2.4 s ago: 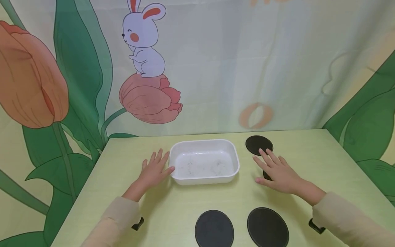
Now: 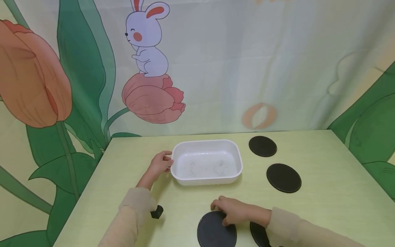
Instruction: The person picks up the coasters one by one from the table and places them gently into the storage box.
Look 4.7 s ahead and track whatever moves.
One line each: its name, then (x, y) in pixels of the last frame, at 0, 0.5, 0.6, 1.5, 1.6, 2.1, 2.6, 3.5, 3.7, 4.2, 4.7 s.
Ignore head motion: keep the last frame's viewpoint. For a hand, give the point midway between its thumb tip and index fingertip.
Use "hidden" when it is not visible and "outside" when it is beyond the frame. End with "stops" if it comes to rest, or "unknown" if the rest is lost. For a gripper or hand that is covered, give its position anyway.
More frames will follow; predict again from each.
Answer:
round black coaster: (217, 231) (217, 232) (217, 232) (213, 219) (211, 210) (204, 181) (202, 163) stops
right hand: (216, 210) (217, 210) (218, 210) (218, 192) (217, 186) (214, 165) (213, 153) (214, 154) (214, 155) (216, 156) (220, 162)

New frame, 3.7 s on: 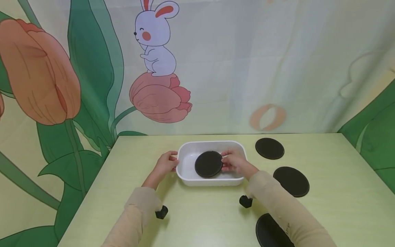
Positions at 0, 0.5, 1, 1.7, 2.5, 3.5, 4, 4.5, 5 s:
round black coaster: (274, 233) (274, 233) (274, 233) (274, 233) (274, 233) (288, 239) (289, 242) (289, 244) (290, 245)
right hand: (220, 156) (222, 157) (226, 163) (248, 179) (263, 204) (266, 209) (269, 208) (269, 213) (270, 213)

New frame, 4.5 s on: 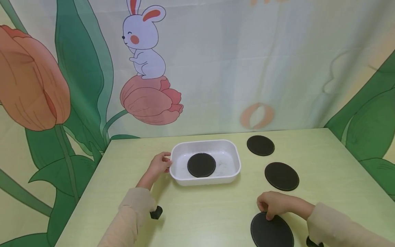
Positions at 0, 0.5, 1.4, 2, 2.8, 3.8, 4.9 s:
round black coaster: (272, 232) (272, 232) (251, 214) (224, 178) (206, 158) (201, 164) (201, 164)
right hand: (261, 207) (261, 208) (247, 188) (230, 160) (217, 149) (211, 155) (214, 152)

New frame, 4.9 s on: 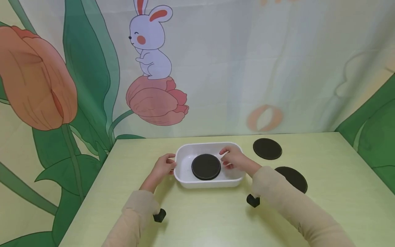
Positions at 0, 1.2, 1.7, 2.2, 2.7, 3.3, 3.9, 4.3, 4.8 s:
right hand: (219, 155) (259, 151) (274, 153) (283, 157) (286, 161) (284, 168) (286, 170) (286, 170) (289, 168)

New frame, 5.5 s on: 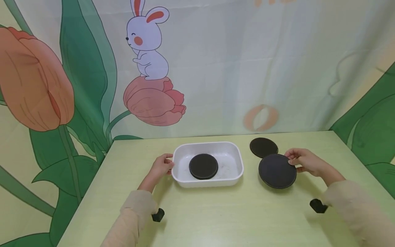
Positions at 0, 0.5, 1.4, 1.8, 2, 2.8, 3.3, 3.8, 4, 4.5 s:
round black coaster: (278, 171) (261, 164) (229, 161) (219, 158) (216, 159) (205, 162) stops
right hand: (279, 157) (265, 150) (236, 149) (227, 148) (224, 149) (214, 153) (214, 156) (215, 157) (216, 154) (225, 140)

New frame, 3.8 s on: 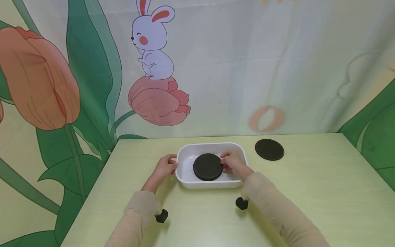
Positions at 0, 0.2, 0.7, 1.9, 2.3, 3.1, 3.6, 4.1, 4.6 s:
round black coaster: (270, 150) (270, 150) (270, 150) (267, 149) (268, 149) (270, 156) (272, 159) (269, 162) (268, 164)
right hand: (219, 158) (220, 155) (230, 141) (261, 141) (262, 145) (264, 152) (269, 151) (268, 154) (270, 158)

